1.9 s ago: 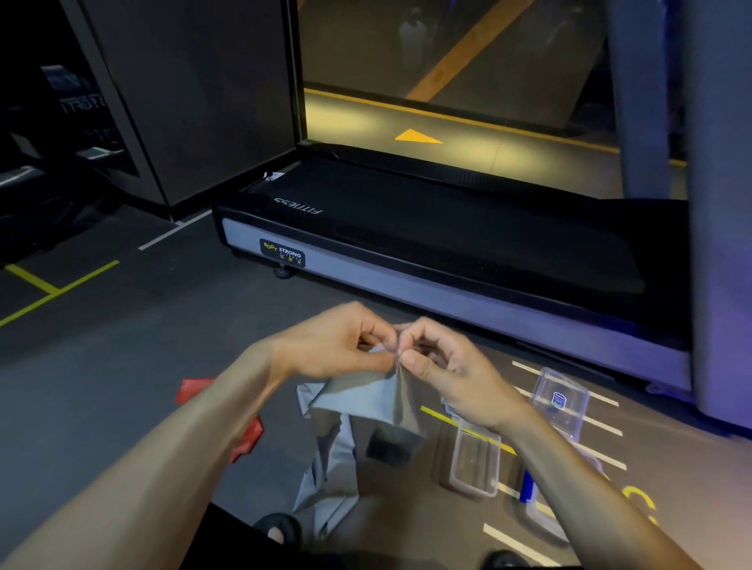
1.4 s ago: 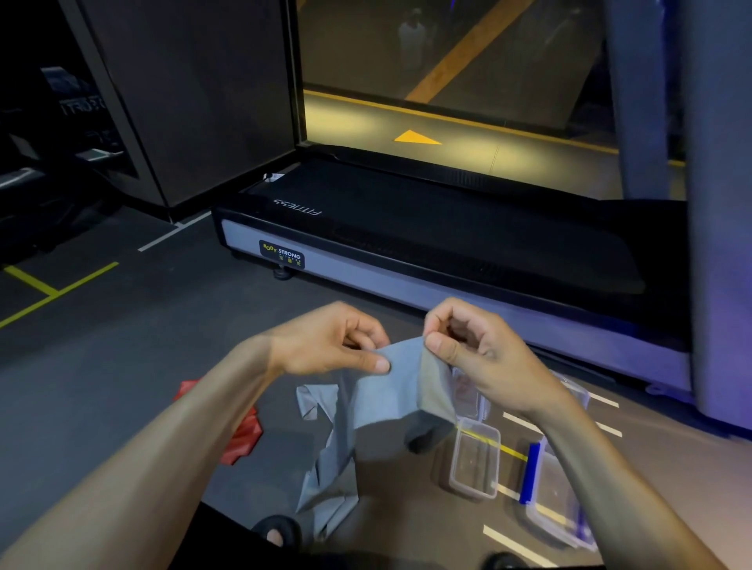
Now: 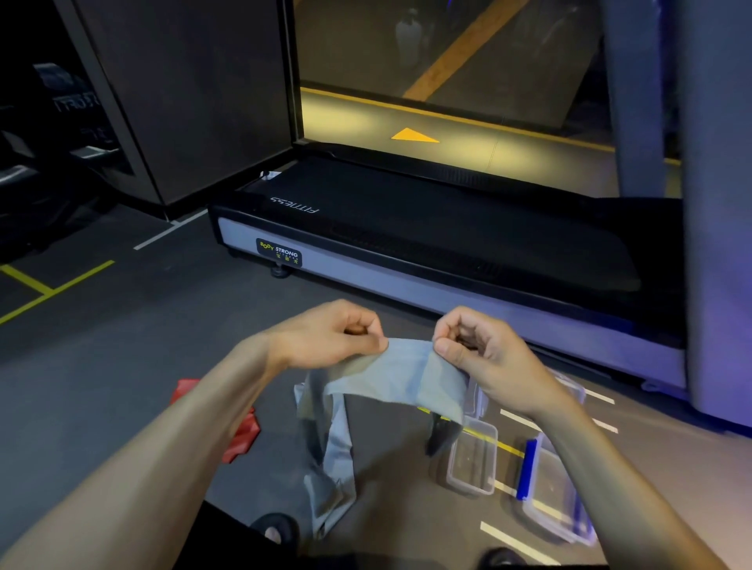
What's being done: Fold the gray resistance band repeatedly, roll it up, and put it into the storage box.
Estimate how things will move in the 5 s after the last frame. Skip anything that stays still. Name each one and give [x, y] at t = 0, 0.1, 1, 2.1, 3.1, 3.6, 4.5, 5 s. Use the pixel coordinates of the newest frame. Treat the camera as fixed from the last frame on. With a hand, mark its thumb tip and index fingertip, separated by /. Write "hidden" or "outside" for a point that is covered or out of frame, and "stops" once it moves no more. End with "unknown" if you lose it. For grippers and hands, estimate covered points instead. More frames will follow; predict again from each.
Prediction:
gray resistance band: [388, 374] [390, 372] [390, 361] [389, 362] [389, 366] [363, 399] [387, 364] [387, 377]
left hand: [387, 345]/[371, 358] [388, 341]/[379, 355] [388, 330]/[377, 344] [381, 334]/[378, 347] [380, 336]/[379, 351] [395, 364]/[379, 374] [380, 362]/[378, 363] [379, 357]/[375, 364]
right hand: [434, 344]/[438, 348] [435, 346]/[439, 350] [438, 342]/[441, 343] [444, 338]/[447, 339] [448, 343]/[450, 345] [434, 366]/[433, 370] [434, 342]/[438, 345] [438, 359]/[443, 362]

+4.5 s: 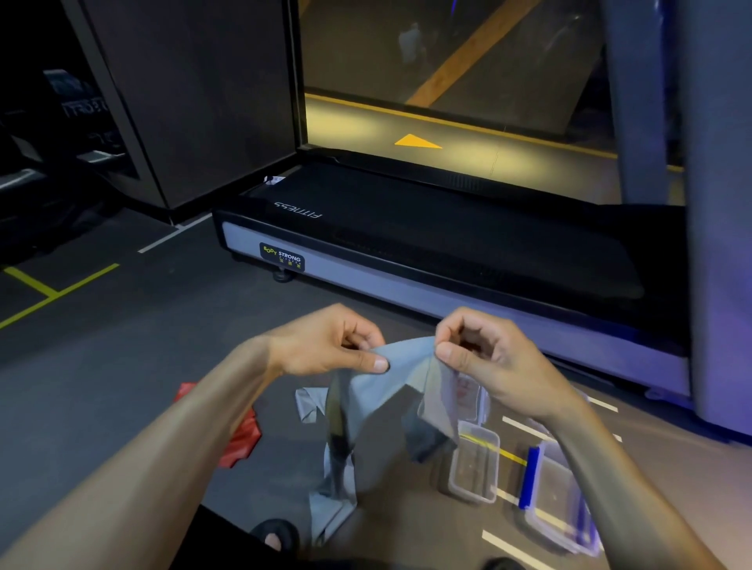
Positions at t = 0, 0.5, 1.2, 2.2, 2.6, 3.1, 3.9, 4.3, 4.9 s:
gray resistance band: [390, 370] [390, 383] [392, 382] [383, 381] [382, 378] [387, 373] [392, 372] [386, 376] [388, 386]
left hand: [383, 368]/[380, 369] [382, 363]/[378, 370] [366, 388]/[355, 390] [360, 361]/[335, 371] [359, 359]/[343, 366] [361, 344]/[344, 357] [375, 333]/[358, 352] [361, 337]/[332, 356] [352, 374]/[344, 372]
right hand: [437, 349]/[441, 352] [441, 366]/[446, 369] [440, 357]/[443, 360] [435, 364]/[438, 367] [441, 359]/[445, 360] [450, 357]/[453, 360] [439, 378]/[443, 380] stops

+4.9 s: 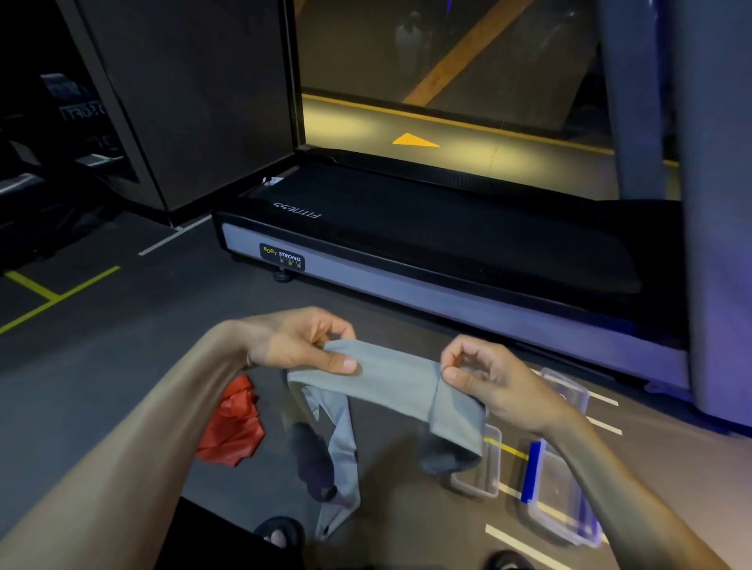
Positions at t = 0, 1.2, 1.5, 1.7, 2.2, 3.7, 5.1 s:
gray resistance band: [390, 381] [386, 376] [391, 388] [393, 381] [396, 368] [384, 391] [401, 358]
left hand: [355, 369]/[347, 367] [353, 343]/[343, 358] [354, 356]/[347, 368] [361, 359]/[347, 364] [362, 331]/[350, 345] [393, 368]/[378, 377] [373, 352]/[368, 358]
right hand: [440, 373]/[443, 376] [446, 368]/[448, 369] [451, 370]/[454, 373] [459, 364]/[461, 368] [454, 366]/[457, 369] [411, 360]/[414, 362] [455, 337]/[458, 340]

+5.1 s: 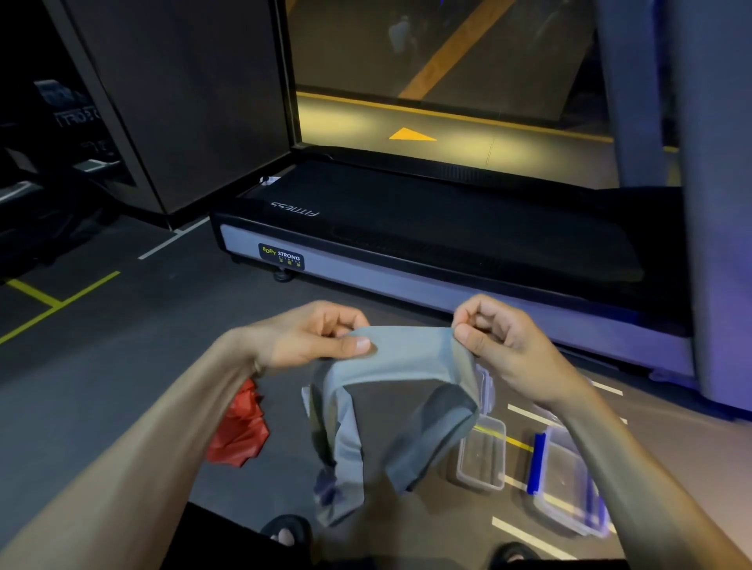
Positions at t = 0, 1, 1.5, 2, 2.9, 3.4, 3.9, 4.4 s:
gray resistance band: [399, 354] [394, 361] [396, 360] [400, 360] [368, 398] [397, 373] [399, 355] [401, 360]
left hand: [372, 348]/[367, 354] [353, 343]/[348, 351] [356, 339]/[351, 347] [362, 333]/[356, 345] [396, 355]/[381, 371] [381, 372]/[374, 379] [369, 353]/[360, 360] [375, 344]/[361, 356]
right hand: [454, 330]/[457, 334] [447, 341]/[451, 344] [454, 340]/[457, 342] [456, 346]/[459, 348] [398, 356]/[398, 360] [421, 328]/[423, 335] [446, 332]/[447, 335] [452, 339]/[453, 341]

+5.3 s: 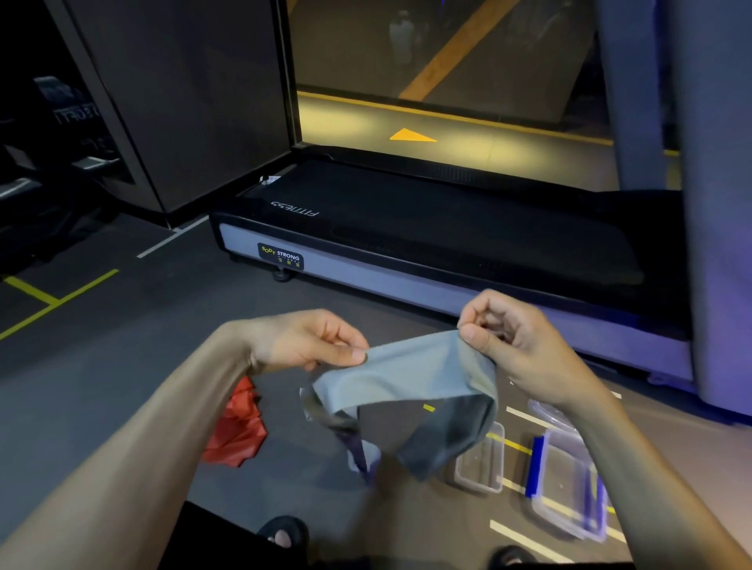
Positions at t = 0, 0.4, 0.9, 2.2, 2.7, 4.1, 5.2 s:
gray resistance band: [409, 369] [400, 379] [399, 369] [389, 375] [352, 409] [401, 364] [401, 359]
left hand: [366, 361]/[365, 374] [349, 374]/[342, 381] [354, 346]/[341, 366] [346, 343]/[334, 362] [374, 375]/[350, 386] [367, 347]/[366, 359] [364, 332]/[358, 347]
right hand: [459, 330]/[462, 331] [455, 346]/[456, 348] [456, 342]/[458, 345] [441, 358]/[443, 361] [396, 377]/[398, 380] [443, 328]/[446, 333] [448, 340]/[451, 343]

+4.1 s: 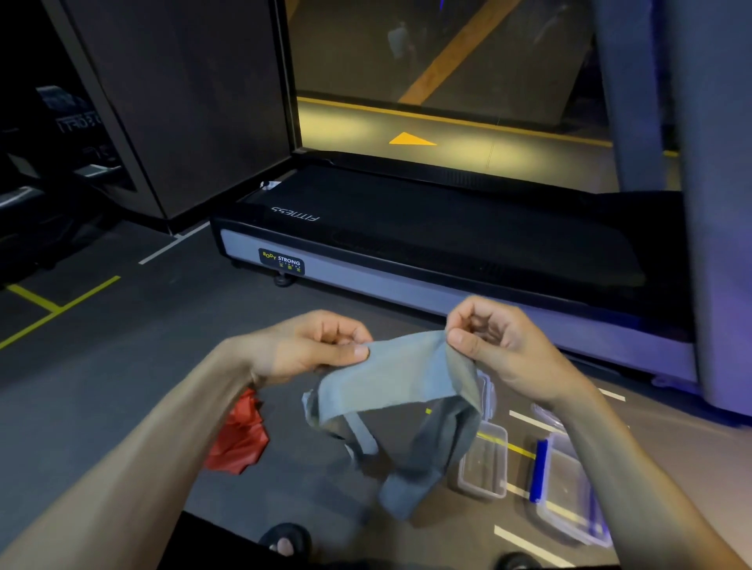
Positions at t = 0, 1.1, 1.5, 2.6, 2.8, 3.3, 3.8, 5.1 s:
gray resistance band: [402, 370] [402, 366] [400, 359] [381, 374] [370, 416] [364, 409] [396, 396] [406, 351]
left hand: [368, 354]/[367, 366] [365, 339]/[358, 353] [367, 341]/[363, 357] [368, 349]/[359, 363] [373, 371]/[365, 382] [388, 370]/[372, 381] [393, 385]/[377, 383] [378, 339]/[387, 343]
right hand: [444, 334]/[447, 339] [449, 346]/[452, 349] [459, 337]/[457, 340] [426, 379]/[428, 384] [418, 376]/[421, 380] [388, 362]/[391, 367] [412, 355]/[415, 358] [445, 325]/[448, 329]

